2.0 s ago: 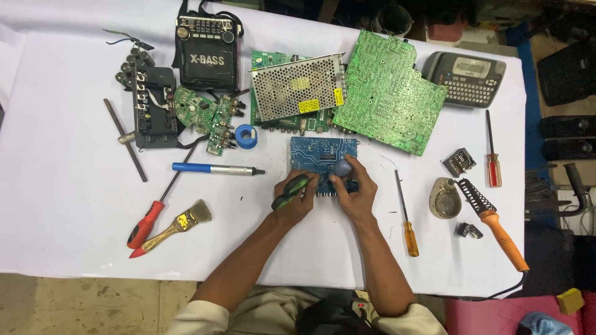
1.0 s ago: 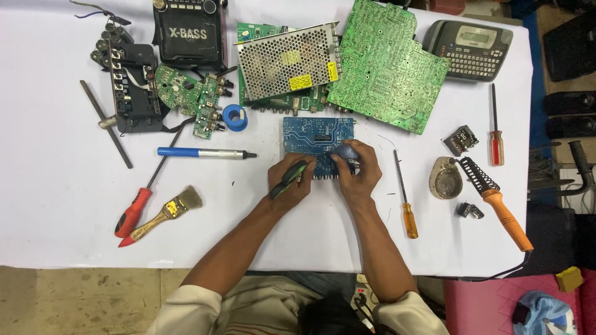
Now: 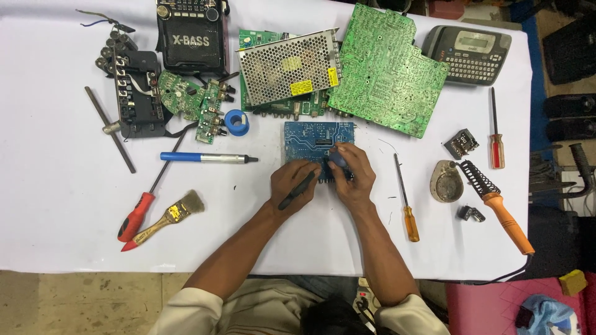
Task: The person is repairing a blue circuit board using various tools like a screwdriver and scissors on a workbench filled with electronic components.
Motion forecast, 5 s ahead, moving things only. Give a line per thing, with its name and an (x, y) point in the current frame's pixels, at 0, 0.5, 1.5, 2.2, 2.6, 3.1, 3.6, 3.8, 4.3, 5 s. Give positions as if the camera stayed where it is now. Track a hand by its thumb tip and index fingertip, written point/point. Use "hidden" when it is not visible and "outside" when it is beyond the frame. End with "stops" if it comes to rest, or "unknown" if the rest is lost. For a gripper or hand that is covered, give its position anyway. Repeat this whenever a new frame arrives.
right hand: (332, 160)/(338, 147) (333, 161)/(340, 145) (331, 159)/(344, 139) (333, 159)/(346, 137) (337, 157)/(351, 140) (330, 162)/(342, 142) (332, 161)/(346, 142) (326, 162)/(339, 143) (328, 160)/(342, 138) (330, 162)/(339, 145)

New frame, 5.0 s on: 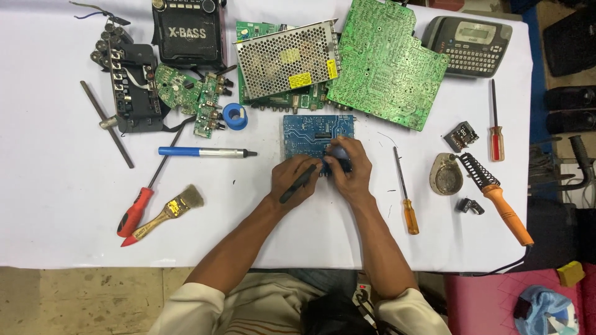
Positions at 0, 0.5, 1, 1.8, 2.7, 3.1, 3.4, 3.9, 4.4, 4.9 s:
blue-handled screwdriver: (339, 154) (342, 152) (351, 147) (350, 146) (345, 145) (347, 145) (349, 146) (347, 147) (348, 148) (343, 147)
right hand: (330, 155)/(339, 137) (332, 154)/(344, 140) (343, 152)/(357, 130) (342, 149)/(353, 135) (335, 150)/(351, 132) (335, 149)/(353, 132) (337, 150)/(355, 133) (335, 150)/(352, 134) stops

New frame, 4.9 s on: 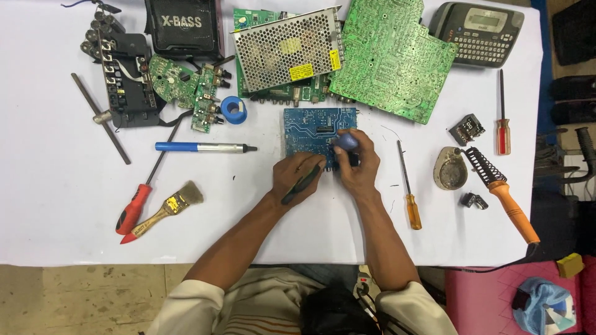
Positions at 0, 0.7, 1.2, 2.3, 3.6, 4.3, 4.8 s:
green and black scissors: (305, 180) (302, 175) (302, 176) (296, 169) (299, 176) (299, 174) (298, 179)
blue-handled screwdriver: (346, 142) (346, 145) (341, 147) (337, 147) (350, 145) (357, 142) (361, 137)
left hand: (325, 160)/(325, 157) (320, 156)/(322, 155) (321, 154)/(319, 154) (310, 153)/(313, 156) (322, 158)/(323, 159) stops
right hand: (339, 147)/(352, 129) (338, 146)/(349, 132) (333, 149)/(343, 133) (329, 150)/(343, 130) (338, 149)/(351, 129) (348, 145)/(360, 125) (353, 142)/(368, 121)

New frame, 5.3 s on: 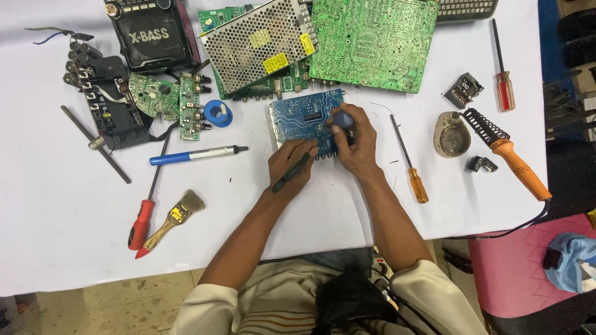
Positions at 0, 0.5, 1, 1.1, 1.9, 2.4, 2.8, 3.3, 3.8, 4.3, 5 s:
blue circuit board: (310, 127) (310, 127) (310, 127) (310, 127) (309, 126) (311, 123) (310, 132) (325, 122) (313, 126) (317, 130) (319, 132)
green and black scissors: (295, 167) (296, 170) (293, 170) (292, 165) (246, 174) (245, 164) (238, 165) (250, 127) (247, 134) (262, 129) (269, 139)
blue-handled screwdriver: (342, 120) (345, 120) (334, 120) (332, 123) (356, 149) (355, 153) (366, 169) (386, 87) (360, 110) (362, 109) (357, 95)
left hand: (316, 147)/(318, 143) (315, 146)/(314, 140) (312, 143)/(307, 139) (309, 142)/(308, 140) (266, 161)/(271, 159) (262, 162)/(265, 152) (257, 161)/(271, 172) (265, 124)/(277, 134) (266, 128)/(276, 131) (281, 125)/(285, 118) (288, 125)/(294, 121)
right hand: (335, 125)/(341, 105) (331, 125)/(351, 101) (329, 127)/(340, 106) (325, 130)/(335, 107) (347, 157)/(346, 130) (342, 155)/(344, 135) (346, 157)/(357, 149) (363, 82)/(370, 80) (343, 113)/(346, 102) (346, 115)/(348, 103) (361, 90)/(357, 75)

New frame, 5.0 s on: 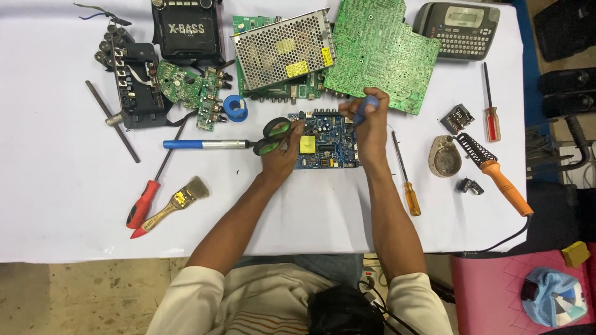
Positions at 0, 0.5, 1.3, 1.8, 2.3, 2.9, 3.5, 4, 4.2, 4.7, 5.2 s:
green and black scissors: (280, 138) (283, 143) (288, 144) (286, 147) (289, 143) (291, 149) (302, 154) (314, 160) (313, 165) (308, 159) (307, 160)
blue-handled screwdriver: (366, 107) (335, 118) (327, 121) (331, 117) (323, 114) (325, 123) (318, 119) (327, 114) (319, 119) stops
left hand: (300, 127)/(305, 124) (303, 132)/(304, 132) (303, 131)/(302, 131) (302, 131)/(304, 129) (303, 132)/(304, 130) (304, 134)/(305, 132) (310, 148)/(312, 142) (320, 160)/(323, 146) (323, 161)/(322, 148) (315, 163)/(320, 145) (314, 152)/(319, 147)
right hand: (370, 102)/(367, 90) (325, 123)/(339, 108) (315, 125)/(331, 110) (322, 122)/(333, 104) (322, 121)/(323, 102) (320, 120)/(321, 107) (316, 122)/(319, 104) (323, 121)/(334, 96) (313, 126)/(319, 107) (321, 121)/(327, 100) (320, 123)/(325, 97)

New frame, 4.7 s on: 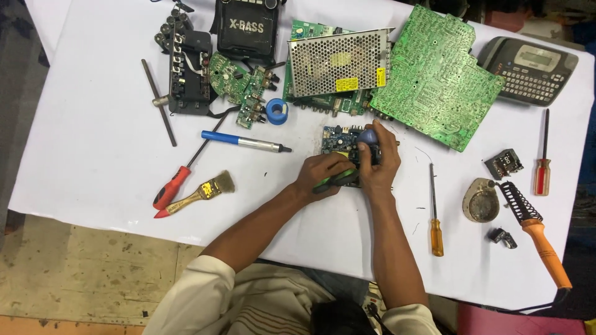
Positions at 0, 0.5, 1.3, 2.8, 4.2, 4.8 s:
green and black scissors: (340, 176) (339, 177) (339, 177) (327, 168) (325, 157) (323, 158)
left hand: (347, 182)/(355, 164) (348, 171)/(355, 166) (348, 174)/(354, 165) (344, 155)/(345, 155) (343, 148)/(343, 146) (344, 148)/(344, 148)

